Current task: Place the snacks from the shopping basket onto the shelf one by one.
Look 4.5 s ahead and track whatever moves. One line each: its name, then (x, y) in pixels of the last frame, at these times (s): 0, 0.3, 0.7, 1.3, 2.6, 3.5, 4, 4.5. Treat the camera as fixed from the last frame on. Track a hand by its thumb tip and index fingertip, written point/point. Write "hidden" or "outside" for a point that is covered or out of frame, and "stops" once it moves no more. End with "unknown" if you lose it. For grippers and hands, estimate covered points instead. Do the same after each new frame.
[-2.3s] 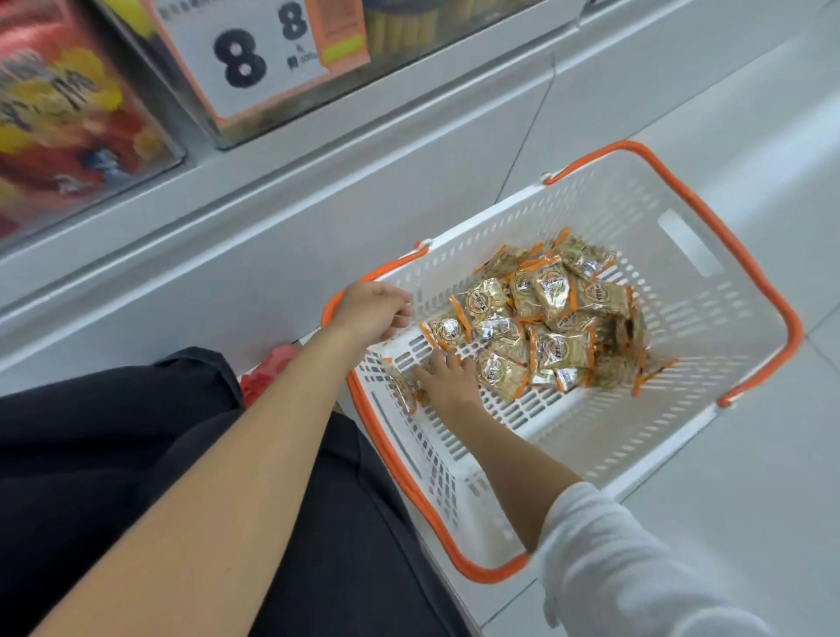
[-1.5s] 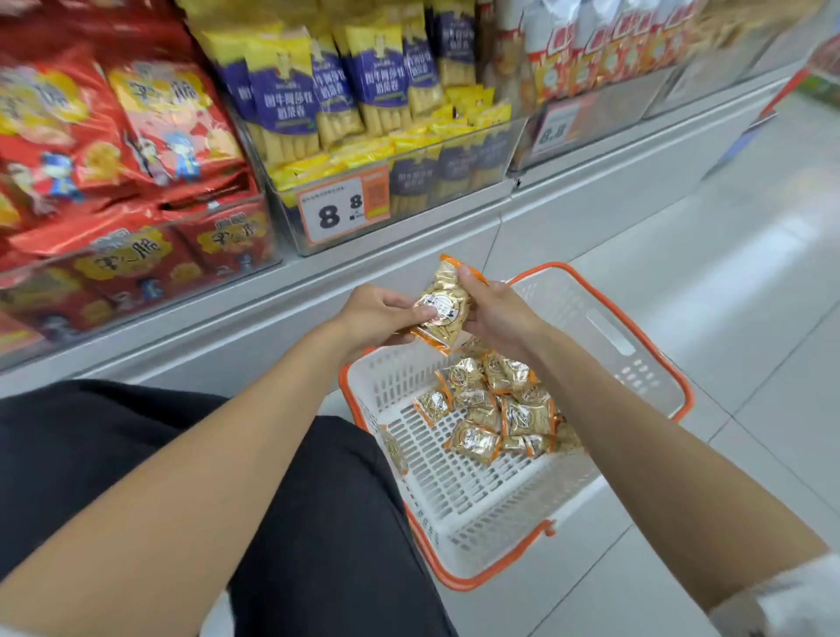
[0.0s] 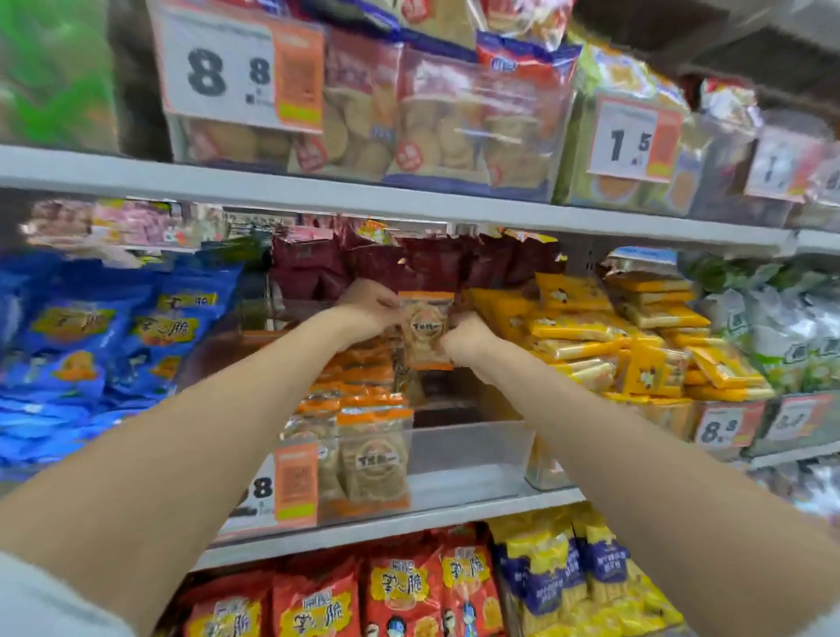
gold snack packet with orange edges: (427, 330) (409, 366) (408, 371) (402, 366) (415, 375) stops
left hand: (410, 313)/(403, 317) (394, 351)/(391, 354) (392, 346)/(394, 344) (387, 342)/(394, 338) (413, 341)/(411, 339) outside outside outside
right hand: (429, 343)/(430, 329) (418, 382)/(422, 372) (409, 400)/(411, 387) (405, 394)/(411, 377) (443, 357)/(449, 346) outside outside outside

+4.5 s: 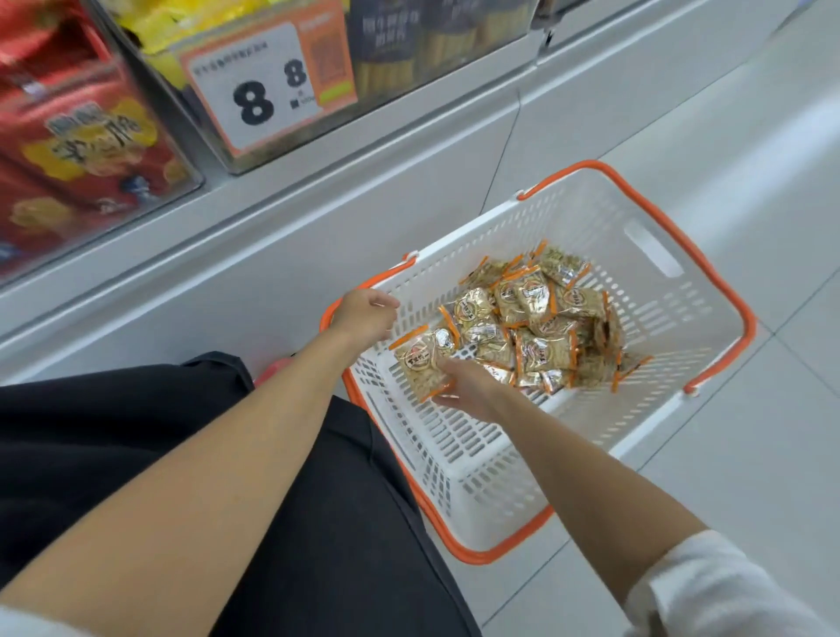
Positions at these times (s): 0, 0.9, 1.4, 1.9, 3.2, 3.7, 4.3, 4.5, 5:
right hand: (435, 364)/(427, 373) outside unknown

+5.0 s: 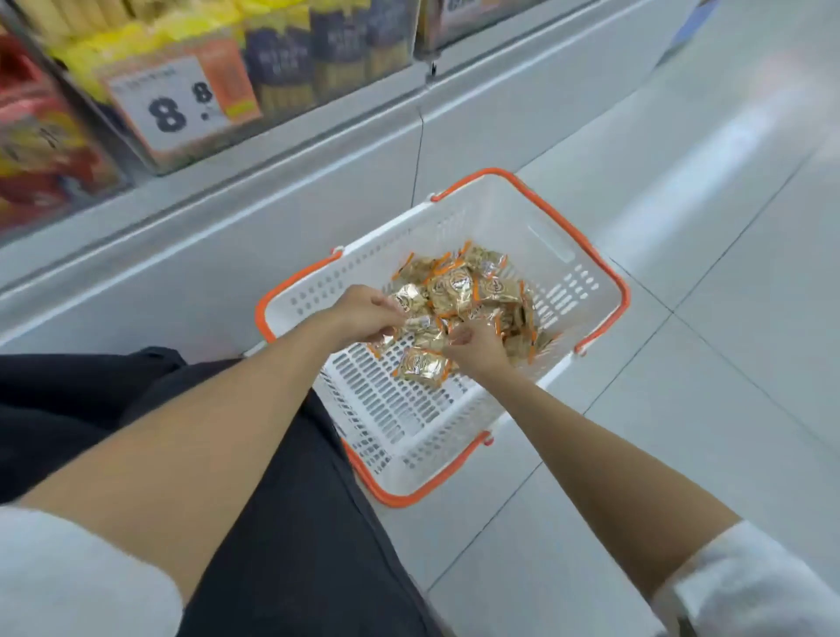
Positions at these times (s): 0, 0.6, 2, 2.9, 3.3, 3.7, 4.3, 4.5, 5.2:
gold snack packet with orange edges: (423, 366) (403, 377) (358, 198) hidden hidden hidden hidden hidden hidden
left hand: (403, 325)/(401, 324) (362, 318)/(363, 310) (336, 217)/(339, 223) unknown
right hand: (445, 351)/(453, 347) (424, 400)/(415, 365) (376, 213)/(371, 210) unknown

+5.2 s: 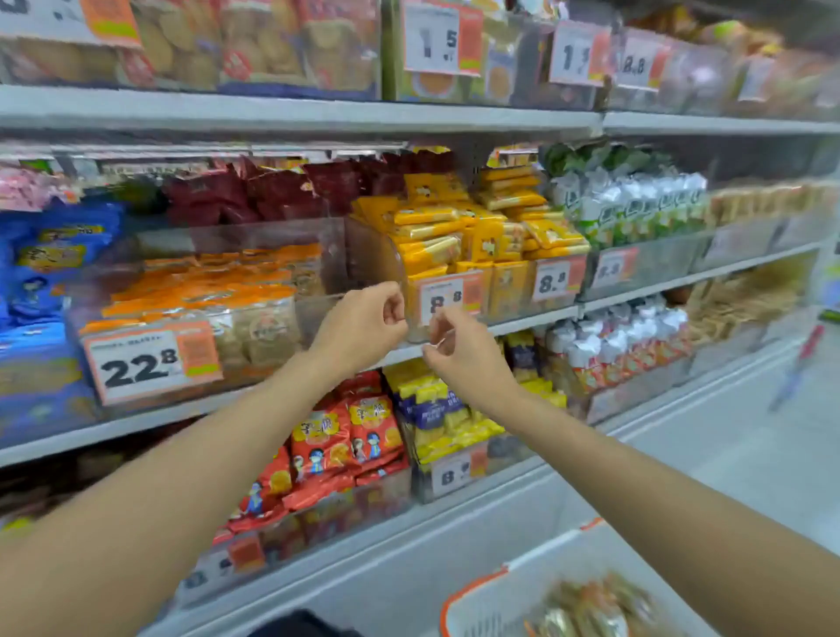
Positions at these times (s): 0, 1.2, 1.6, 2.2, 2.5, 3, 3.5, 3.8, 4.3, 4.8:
gold snack packet with orange edges: (601, 624) (601, 624) outside (523, 583) (538, 516) (505, 403) (372, 273) (313, 234) (309, 290) (307, 287)
left hand: (399, 328)/(395, 324) (510, 620)/(512, 613) (519, 627)/(523, 621) (533, 618)/(526, 606) (533, 531)/(537, 525) (491, 409)/(497, 418) (359, 260)/(371, 259) (290, 225)/(290, 215) (291, 264)/(290, 266) (288, 262)/(290, 264)
right hand: (428, 351)/(436, 344) outside/(617, 592) outside (552, 609)/(552, 567) (550, 564)/(558, 562) (524, 407)/(509, 428) (380, 299)/(379, 294) (315, 254)/(323, 257) (321, 308)/(324, 302) (312, 287)/(310, 274)

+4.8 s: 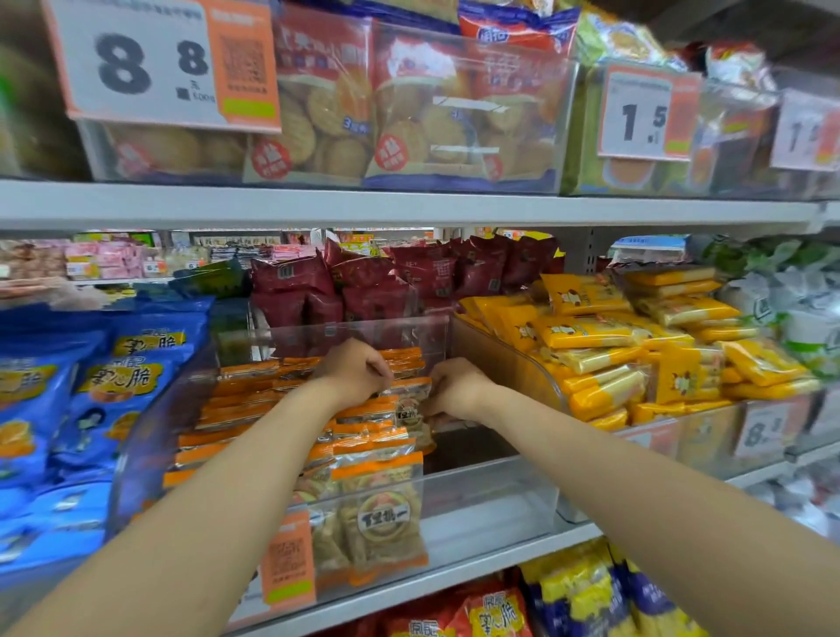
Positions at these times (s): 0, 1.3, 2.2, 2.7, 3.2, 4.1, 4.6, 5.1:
gold snack packet with orange edges: outside outside outside outside outside outside outside (543, 391)
left hand: (393, 380)/(397, 384) (392, 357)/(399, 366) outside outside outside outside outside (524, 352)/(514, 342)
right hand: (420, 413)/(420, 397) (417, 390)/(428, 358) outside outside outside outside outside (552, 406)/(555, 412)

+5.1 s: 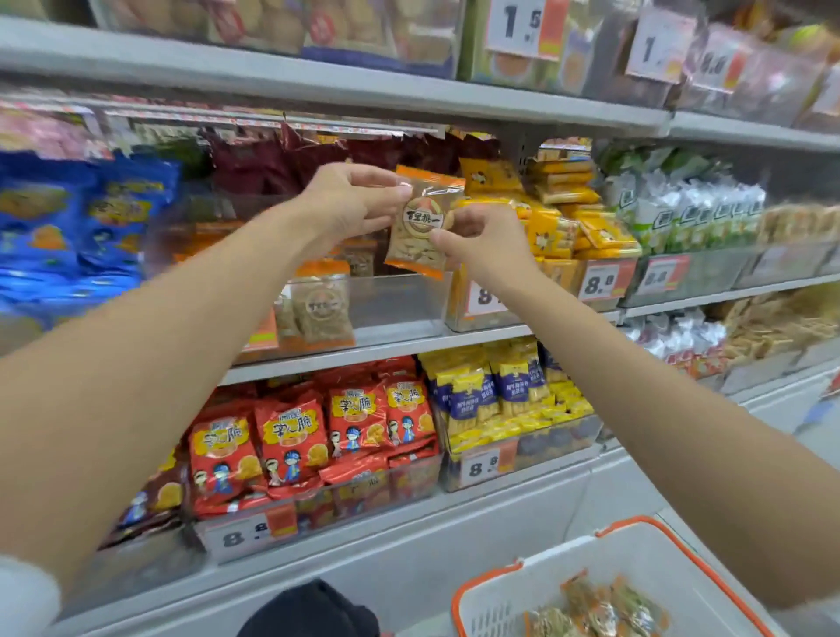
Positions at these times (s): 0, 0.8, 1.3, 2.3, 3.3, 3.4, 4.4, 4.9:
gold snack packet with orange edges: (424, 221) (360, 274) stops
gold snack packet with orange edges: outside outside outside outside outside outside (567, 481) (519, 343)
left hand: (413, 194)/(408, 187) (344, 245)/(340, 247) (334, 230)/(337, 241) (545, 486)/(542, 485) (521, 624)/(523, 623) (518, 626)/(521, 624) (550, 471)/(551, 481) (512, 370)/(502, 341)
right hand: (432, 235)/(437, 242) (374, 285)/(371, 275) (383, 279)/(382, 275) (573, 503)/(574, 491) outside outside (564, 480)/(564, 503) (518, 358)/(511, 369)

